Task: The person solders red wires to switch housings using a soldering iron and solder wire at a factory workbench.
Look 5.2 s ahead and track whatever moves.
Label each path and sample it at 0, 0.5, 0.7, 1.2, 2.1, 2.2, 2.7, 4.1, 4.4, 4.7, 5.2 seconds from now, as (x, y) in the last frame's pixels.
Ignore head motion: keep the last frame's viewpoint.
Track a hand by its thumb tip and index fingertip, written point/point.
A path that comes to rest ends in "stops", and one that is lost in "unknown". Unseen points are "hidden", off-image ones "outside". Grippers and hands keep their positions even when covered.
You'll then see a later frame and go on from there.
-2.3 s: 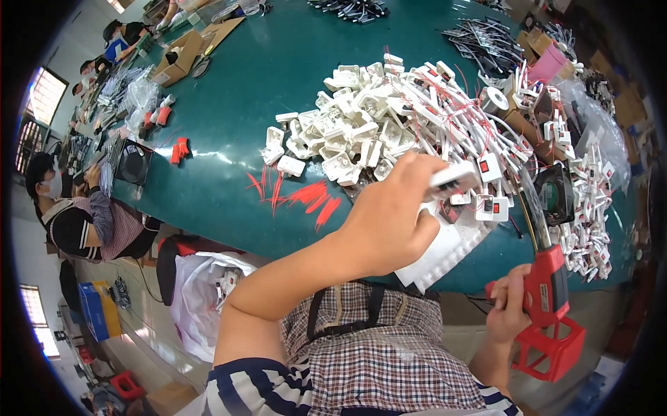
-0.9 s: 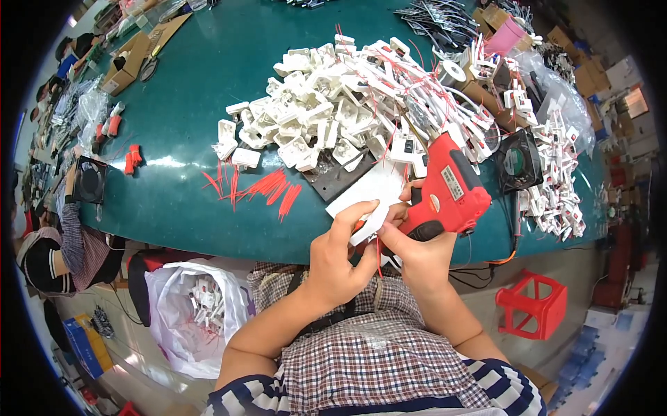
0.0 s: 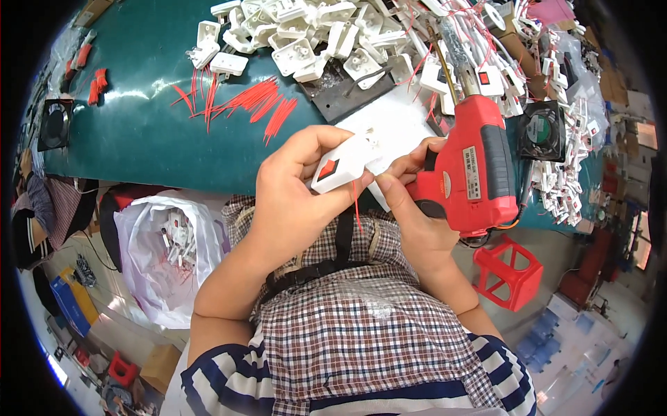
red soldering gun: (474, 156) (505, 227) (492, 251) (483, 251) (477, 246) (483, 249) (480, 248) (509, 249) (451, 190) (459, 177) (465, 161)
white switch housing with stem and red wires: (342, 165) (347, 141) (352, 139) (354, 138) (359, 139) (360, 138) (361, 137) (363, 136) (358, 133) (359, 133) (346, 124)
left hand: (366, 181)/(356, 146) (352, 150)/(343, 127) (354, 148)/(346, 125) (360, 148)/(352, 124) (358, 147)/(354, 123) (359, 148)/(355, 123) (358, 149)/(355, 121) (356, 148)/(354, 121) (357, 145)/(350, 119) (361, 149)/(355, 120) (359, 158)/(363, 146)
right hand: (377, 185)/(416, 140) (444, 248)/(464, 213) (443, 262)/(454, 242) (434, 267)/(442, 248) (433, 266)/(442, 251) (435, 269)/(443, 252) (433, 267)/(442, 252) (450, 258)/(459, 249) (369, 202)/(405, 172) (379, 186)/(402, 167) (393, 169)/(411, 153)

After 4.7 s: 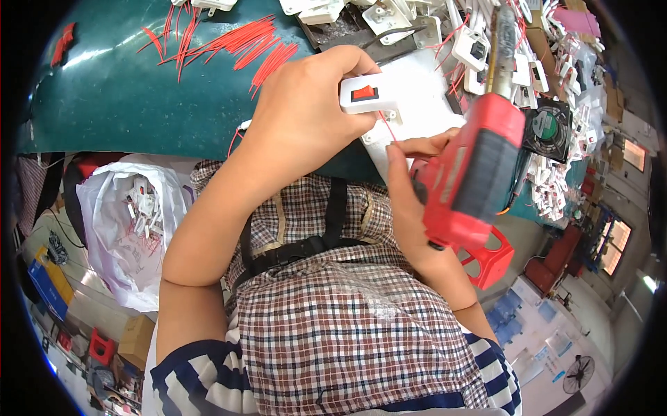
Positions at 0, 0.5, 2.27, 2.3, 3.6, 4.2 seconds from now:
red soldering gun: (475, 161) (482, 146) (486, 231) (486, 230) (493, 232) (499, 237)
white switch housing with stem and red wires: (368, 94) (355, 81) (366, 107) stops
left hand: (368, 112)/(365, 78) (368, 122)/(376, 110) (375, 133)/(368, 132) stops
right hand: (382, 157)/(413, 140) (400, 139)/(424, 125) (460, 234)/(469, 220) (460, 235)/(470, 221) (468, 230)/(476, 227) (470, 237)/(480, 231)

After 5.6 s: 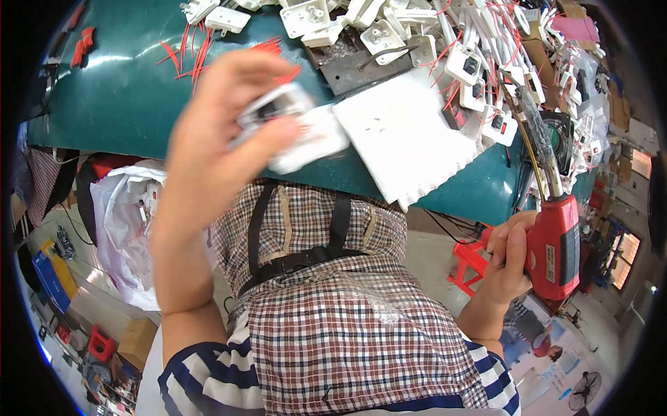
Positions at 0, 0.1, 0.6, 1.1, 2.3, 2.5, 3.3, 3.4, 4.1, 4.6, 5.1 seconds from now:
red soldering gun: (553, 237) (554, 232) (553, 226) (544, 187) (569, 182) (564, 205) (563, 222) (561, 217) (453, 138) (464, 158) (491, 165)
white switch housing with stem and red wires: (274, 110) (186, 133) hidden hidden hidden hidden hidden hidden hidden hidden hidden
white plastic base shell: (311, 138) (213, 157) hidden hidden hidden hidden hidden hidden hidden hidden hidden
white plastic base shell: (305, 18) (305, 18) (305, 18) (294, 10) (374, 132) stops
white switch housing with stem and red wires: hidden hidden hidden hidden hidden hidden (555, 90) (529, 101) (427, 138) (417, 138) (420, 136)
left hand: (285, 124)/(277, 74) (197, 152)/(196, 100) (212, 90)/(209, 85) (285, 30)/(284, 10) (472, 13)/(474, 5) (502, 10)/(498, 6) outside/(540, 0) (498, 2)/(517, 5) (396, 85)/(422, 84) (396, 122)/(418, 113) (410, 147)/(414, 137)
right hand: (516, 227)/(515, 224) (514, 223)/(514, 221) (510, 216)/(512, 213) (492, 169)/(512, 164) (532, 150)/(553, 161) (533, 171)/(551, 179) (535, 191)/(550, 192) (529, 186)/(546, 188) (426, 142)/(472, 135) (422, 152)/(468, 142) (418, 158)/(429, 154)

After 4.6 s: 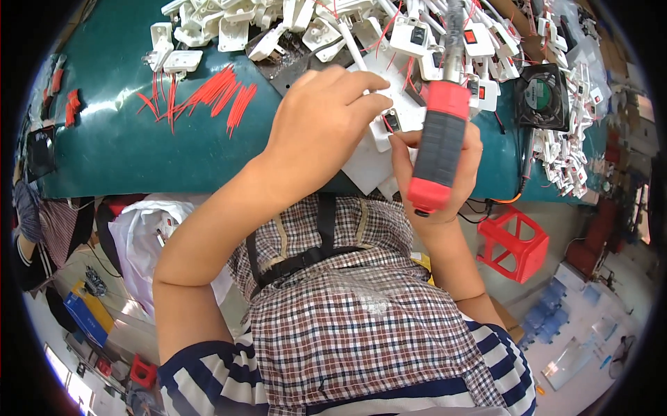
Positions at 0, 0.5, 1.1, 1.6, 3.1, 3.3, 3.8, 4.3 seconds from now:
red soldering gun: (440, 137) (475, 139) (545, 214) (516, 234) (519, 229) (523, 232) (542, 235) (543, 233)
left hand: (361, 116)/(380, 102) (381, 138)/(381, 127) (375, 137)/(375, 134) (377, 136)/(375, 134) (379, 134)/(377, 131) (379, 135)/(377, 130) (379, 134)/(377, 129) (267, 103)/(257, 97)
right hand: (397, 140)/(439, 120) (397, 146)/(406, 140) (496, 223)/(507, 194) (468, 251)/(479, 229) (475, 249)/(484, 225) (478, 252)/(486, 227) (498, 242)/(507, 232) (501, 238)/(508, 227)

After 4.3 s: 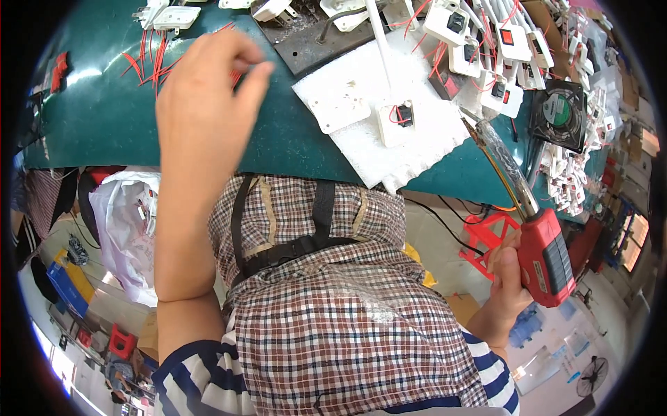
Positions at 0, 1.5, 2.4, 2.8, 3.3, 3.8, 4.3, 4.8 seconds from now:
red soldering gun: (544, 250) (517, 244) (520, 246) (521, 248) (534, 251) (558, 263) (575, 231) (521, 149)
white switch housing with stem and red wires: (397, 120) (397, 120) (397, 120) (397, 120) (397, 120) (415, 119) (473, 78) (443, 99)
short red wire: hidden hidden hidden hidden hidden (393, 133) (467, 114) hidden
left hand: (268, 70)/(256, 62) (385, 130)/(387, 128) (387, 130)/(390, 128) (389, 132)/(390, 128) (390, 134)/(387, 131) (386, 86)/(411, 86) (454, 131)/(452, 69) (434, 148)/(427, 82)
right hand: (502, 247)/(510, 236) (477, 251)/(486, 230) (468, 257)/(485, 237) (469, 259)/(486, 237) (492, 254)/(505, 229) (518, 252)/(525, 239) (523, 201)/(550, 180) (429, 129)/(465, 106)

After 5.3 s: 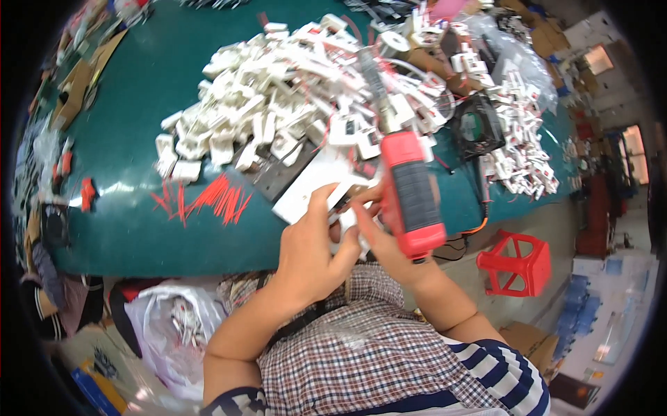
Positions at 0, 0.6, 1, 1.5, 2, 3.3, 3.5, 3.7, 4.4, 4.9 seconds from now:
red soldering gun: (409, 187) (398, 199) (406, 198) (457, 259) (432, 262) (429, 265) (439, 264) (431, 263) (455, 261) (380, 221)
white switch housing with stem and red wires: (349, 193) (309, 224) (267, 217) (285, 208) (289, 207) (299, 205) stops
short red wire: hidden (319, 267) (288, 254) (306, 238) (310, 234) (317, 232) (318, 232) (317, 232) (318, 232) (313, 228)
left hand: (350, 232)/(330, 185) (328, 228)/(317, 206) (293, 216)/(278, 204) (298, 213)/(285, 204) (299, 212)/(287, 202) (304, 211)/(292, 203) stops
right hand: (350, 213)/(375, 179) (338, 229)/(359, 194) (349, 230)/(360, 207) (408, 286)/(415, 257) (396, 290)/(398, 273) (396, 292)/(396, 275) (402, 293)/(404, 273) (395, 291)/(397, 270) (410, 287)/(414, 278) (316, 255)/(332, 232)

